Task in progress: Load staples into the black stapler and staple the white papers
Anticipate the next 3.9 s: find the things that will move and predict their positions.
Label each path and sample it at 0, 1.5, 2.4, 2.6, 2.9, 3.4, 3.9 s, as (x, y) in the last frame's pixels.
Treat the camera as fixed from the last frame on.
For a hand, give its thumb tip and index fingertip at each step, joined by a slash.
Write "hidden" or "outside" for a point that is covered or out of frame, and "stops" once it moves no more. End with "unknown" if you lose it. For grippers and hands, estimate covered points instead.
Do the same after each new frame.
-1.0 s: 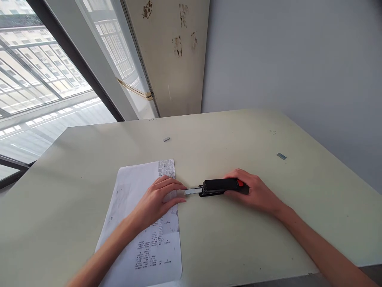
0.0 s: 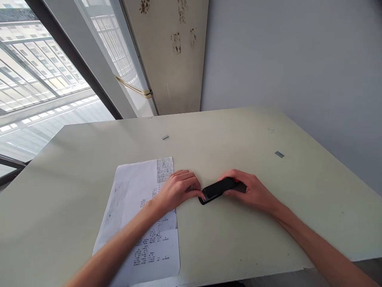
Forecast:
black stapler with orange button: (221, 188) (222, 189) (206, 189) (206, 189) stops
white printed papers: (141, 218) (162, 236) (164, 230) stops
left hand: (208, 195)/(199, 194) (178, 171)/(174, 177) (195, 234)/(204, 206) (196, 233)/(203, 206) stops
right hand: (223, 191)/(221, 185) (222, 192)/(220, 185) (197, 172)/(192, 167) stops

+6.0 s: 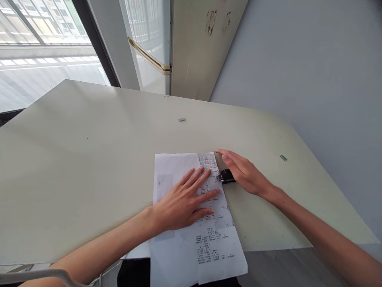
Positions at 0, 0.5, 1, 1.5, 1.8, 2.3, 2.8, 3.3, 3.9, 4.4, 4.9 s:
black stapler with orange button: (229, 176) (232, 177) (237, 177) (228, 157) (222, 149) (229, 151) (221, 139) (204, 152) (198, 154) (197, 158) (195, 160)
white printed papers: (192, 212) (181, 211) (178, 211) (175, 211) (176, 210) (175, 210) (235, 217) (258, 169) (267, 172) stops
left hand: (213, 212)/(221, 193) (203, 211)/(215, 191) unknown
right hand: (224, 156)/(214, 152) (232, 161)/(220, 161) (241, 181)/(235, 172) (228, 161)/(227, 153) (224, 153)/(221, 142) (187, 224)/(185, 190) (251, 232)/(247, 202) (273, 174)/(263, 158) (263, 167)/(254, 150) (217, 150)/(207, 150) (201, 166)/(202, 159)

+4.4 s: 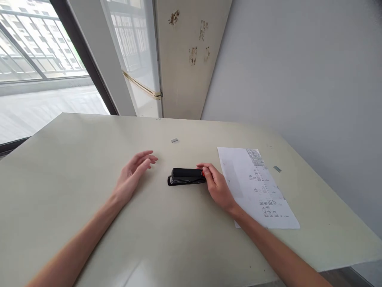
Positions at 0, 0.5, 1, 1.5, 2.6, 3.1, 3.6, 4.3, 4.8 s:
black stapler with orange button: (187, 176) (185, 179) (182, 190) (194, 172) (192, 174) (192, 174) (192, 174) (180, 162) (161, 141)
silver staple strip: hidden hidden hidden (140, 173) (202, 195) (256, 185) (291, 179) stops
left hand: (149, 160)/(153, 153) (140, 153)/(149, 158) (148, 163)/(160, 161) (139, 161)/(140, 161) (174, 177)/(194, 187) (173, 176)/(185, 184) (176, 178)/(184, 186) (177, 180)/(182, 189) (184, 191)/(189, 202)
right hand: (204, 167)/(196, 167) (190, 184)/(192, 177) (189, 182)/(184, 193) (197, 179)/(199, 171) (204, 199)/(200, 188) (288, 177)/(289, 176) (223, 186)/(223, 175) (192, 169)/(191, 163) (176, 156)/(177, 149)

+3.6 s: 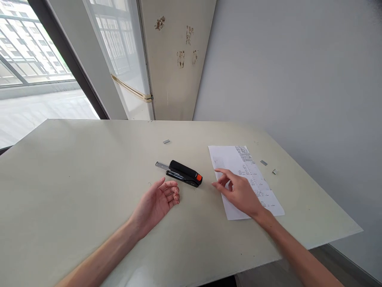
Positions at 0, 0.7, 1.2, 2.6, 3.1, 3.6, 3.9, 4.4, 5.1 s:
black stapler with orange button: (184, 173) (172, 162) (153, 144) stops
white printed papers: (242, 179) (242, 179) (242, 179) (242, 179) (242, 179) (242, 179) (241, 179) (224, 191) (146, 217)
left hand: (168, 178)/(176, 185) (169, 180)/(175, 188) (176, 189)/(181, 200) (188, 218)/(190, 221) (189, 216)/(189, 220) (188, 212)/(188, 218) (188, 211)/(189, 217) (184, 199)/(184, 202) (166, 191)/(171, 181)
right hand: (214, 183)/(213, 173) (185, 169)/(184, 163) (168, 158)/(169, 150) (150, 184)/(152, 183) (179, 166)/(179, 165) (260, 140)/(263, 141) (248, 153)/(248, 154) (224, 168)/(224, 169) (209, 177)/(206, 181)

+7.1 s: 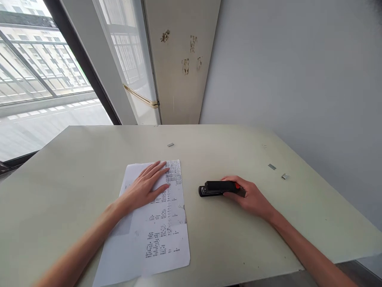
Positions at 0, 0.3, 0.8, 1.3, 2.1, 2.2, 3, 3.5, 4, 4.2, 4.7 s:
silver staple strip: (171, 145) (171, 145) (171, 145) (171, 145) (198, 185) (199, 186) (199, 186) hidden hidden hidden hidden
left hand: (167, 187)/(170, 169) (179, 185)/(183, 174) (207, 193)/(205, 187) (177, 161)/(175, 156) (196, 186)/(198, 185) (197, 189)/(199, 186) (195, 189)/(196, 185) (209, 193)/(206, 187) (215, 192)/(207, 184) (206, 185)/(202, 176) (165, 158)/(158, 164)
right hand: (225, 192)/(221, 183) (237, 179)/(228, 178) (232, 182)/(226, 179) (229, 189)/(228, 182) (229, 188)/(228, 182) (229, 188)/(228, 182) (230, 188)/(228, 182) (229, 190)/(226, 183) (229, 189)/(227, 183) (229, 189)/(227, 183) (228, 192)/(226, 184)

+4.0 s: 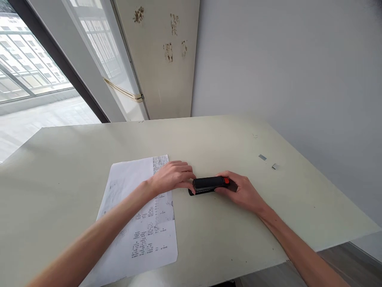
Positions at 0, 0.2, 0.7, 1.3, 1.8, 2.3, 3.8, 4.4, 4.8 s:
black stapler with orange button: (210, 185) (209, 184) (209, 186) (210, 187) (203, 188) (199, 189) (199, 190) (199, 190) (206, 191)
white printed papers: (137, 212) (137, 212) (139, 216) (164, 226) (169, 225) (176, 228) (181, 229) stops
left hand: (200, 192)/(194, 184) (190, 186)/(187, 175) (148, 158)/(141, 166) (162, 162)/(159, 165) (187, 228)/(193, 202) (193, 231)/(198, 205) (196, 235)/(199, 207) stops
right hand: (216, 187)/(214, 181) (215, 187)/(214, 180) (214, 190)/(214, 181) (215, 191)/(214, 182) (201, 169)/(197, 167) (189, 170)/(189, 166) (192, 173)/(188, 170) (191, 173)/(188, 170) (189, 177)/(186, 166)

